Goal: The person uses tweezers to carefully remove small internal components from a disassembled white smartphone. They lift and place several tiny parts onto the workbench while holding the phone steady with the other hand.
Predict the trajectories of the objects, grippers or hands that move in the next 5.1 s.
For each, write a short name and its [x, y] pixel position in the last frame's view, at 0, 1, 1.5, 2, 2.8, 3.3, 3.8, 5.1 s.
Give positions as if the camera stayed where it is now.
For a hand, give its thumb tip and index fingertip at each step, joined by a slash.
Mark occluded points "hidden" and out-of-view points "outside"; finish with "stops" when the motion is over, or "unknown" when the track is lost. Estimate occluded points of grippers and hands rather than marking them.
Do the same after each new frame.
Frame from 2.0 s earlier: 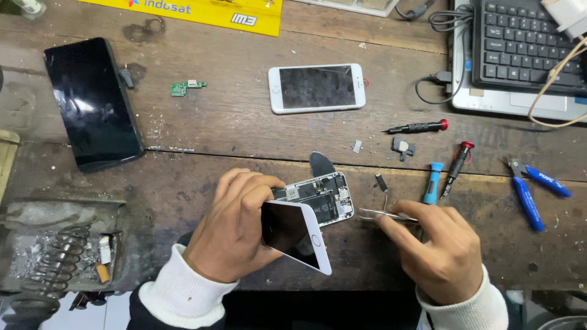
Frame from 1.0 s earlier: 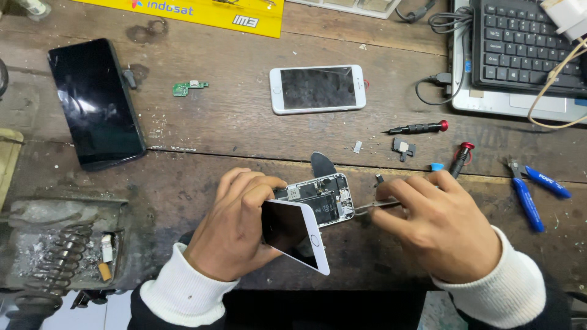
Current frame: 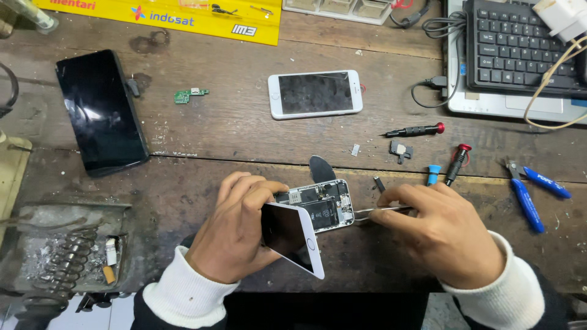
curved metal tweezers: [382, 211] [385, 219] [381, 230] [382, 234] [371, 245] [376, 239] [371, 241] [369, 236]
right hand: [399, 220]/[376, 217] [407, 230]/[375, 222] [384, 230]/[369, 231] [391, 238]/[369, 232] [367, 243]/[359, 236] [382, 248]/[377, 231] [374, 244]/[374, 230] [376, 246]/[372, 229]

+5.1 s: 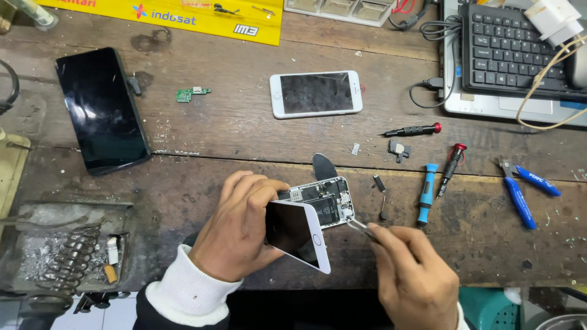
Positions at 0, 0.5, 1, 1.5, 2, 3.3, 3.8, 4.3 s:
curved metal tweezers: [371, 233] [378, 230] [385, 224] [385, 224] [383, 228] [383, 223] [377, 229] [379, 228]
right hand: [377, 243]/[374, 226] [387, 237]/[380, 221] [410, 229]/[375, 219] [399, 229]/[382, 219] [398, 232]/[375, 224] [387, 228]/[385, 218] [385, 231]/[381, 234] [390, 236]/[379, 232]

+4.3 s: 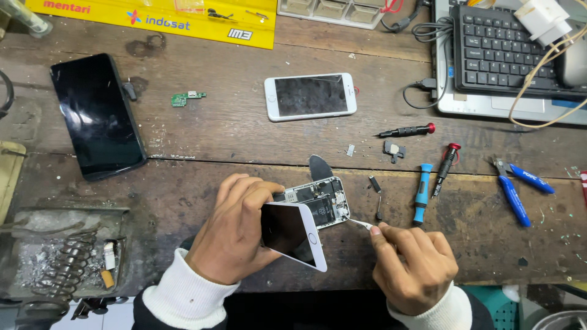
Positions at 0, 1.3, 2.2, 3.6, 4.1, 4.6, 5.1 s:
curved metal tweezers: [374, 228] [372, 237] [345, 245] [361, 252] [365, 249] [357, 244] [359, 240]
light blue screwdriver: [421, 195] [421, 195] [422, 192] [422, 179] stops
right hand: [385, 236]/[374, 232] [364, 231]/[367, 211] [335, 209]/[347, 210] [345, 218]/[351, 211] [343, 217]/[357, 207] [344, 211]/[352, 207] [345, 209]/[351, 206]

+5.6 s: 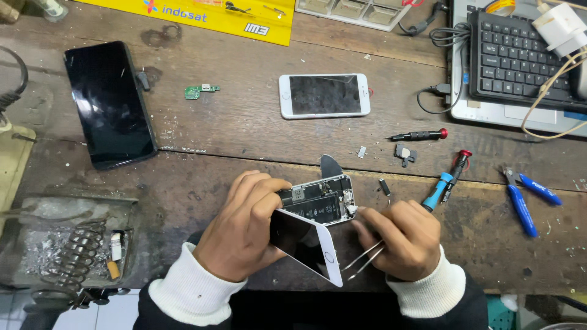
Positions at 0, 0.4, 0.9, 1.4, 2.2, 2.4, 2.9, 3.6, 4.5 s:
curved metal tweezers: [372, 252] [425, 222] [402, 198] [400, 198] [404, 169] [402, 173] [398, 189] [387, 190] [372, 189]
left hand: [284, 225]/[279, 202] [307, 239]/[266, 225] [307, 240]/[262, 227] [308, 243]/[267, 232] [303, 239]/[271, 214] [298, 231]/[277, 210] [299, 231]/[277, 210] [298, 230]/[279, 209] [294, 234]/[275, 209]
right hand: [355, 222]/[362, 211] [391, 196]/[378, 193] [371, 205]/[362, 207] [366, 206]/[359, 202] [402, 177]/[391, 166] [399, 177]/[397, 161] [391, 193]/[396, 176] [378, 189]/[371, 179] [371, 189]/[366, 179]

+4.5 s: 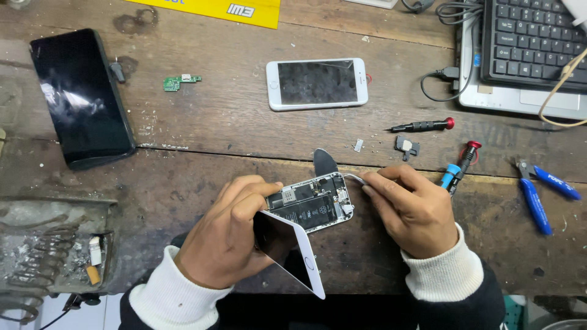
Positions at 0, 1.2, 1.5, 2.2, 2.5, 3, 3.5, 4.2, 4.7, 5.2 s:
opened white smartphone: [304, 210] [306, 225] [307, 224] [304, 218] [303, 218] [302, 217] [302, 217] [305, 222] stops
curved metal tweezers: [371, 185] [390, 183] [391, 182] [386, 186] [387, 185] [391, 189] [385, 189] [386, 182] [382, 182] [387, 185]
left hand: [285, 234]/[263, 209] [296, 259]/[247, 221] [294, 256]/[249, 220] [295, 252]/[255, 215] [293, 246]/[260, 212] [289, 238]/[265, 212] [288, 239]/[266, 212] [291, 239]/[268, 211] [288, 238]/[271, 208] [293, 241]/[274, 202]
right hand: [370, 185]/[364, 174] [395, 184]/[385, 174] [393, 181]/[385, 172] [390, 185]/[386, 173] [384, 185]/[386, 172] [382, 187]/[369, 184] [381, 186]/[362, 184] [391, 173]/[366, 180] [383, 178]/[370, 184] [402, 181]/[366, 182]

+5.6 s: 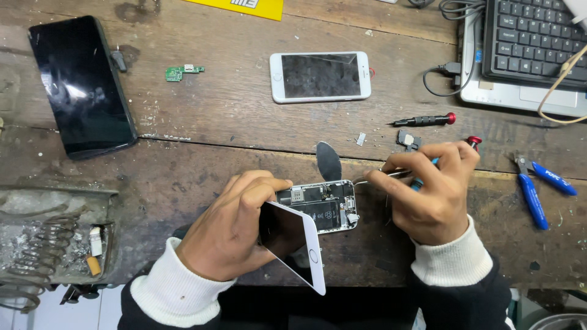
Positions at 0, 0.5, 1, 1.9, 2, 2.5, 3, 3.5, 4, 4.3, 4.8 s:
curved metal tweezers: [388, 175] [388, 171] [393, 167] [385, 207] [382, 207] [378, 193] [382, 190] [387, 214] [386, 213] [393, 206] [401, 208]
right hand: [406, 174]/[372, 178] [411, 169]/[370, 173] [404, 160]/[373, 168] [375, 192]/[368, 189] [374, 193]/[365, 188] [380, 196]/[369, 185] [388, 198]/[369, 184] [394, 207]/[371, 195] [389, 206]/[367, 193] [397, 209]/[376, 193] [410, 207]/[383, 198]

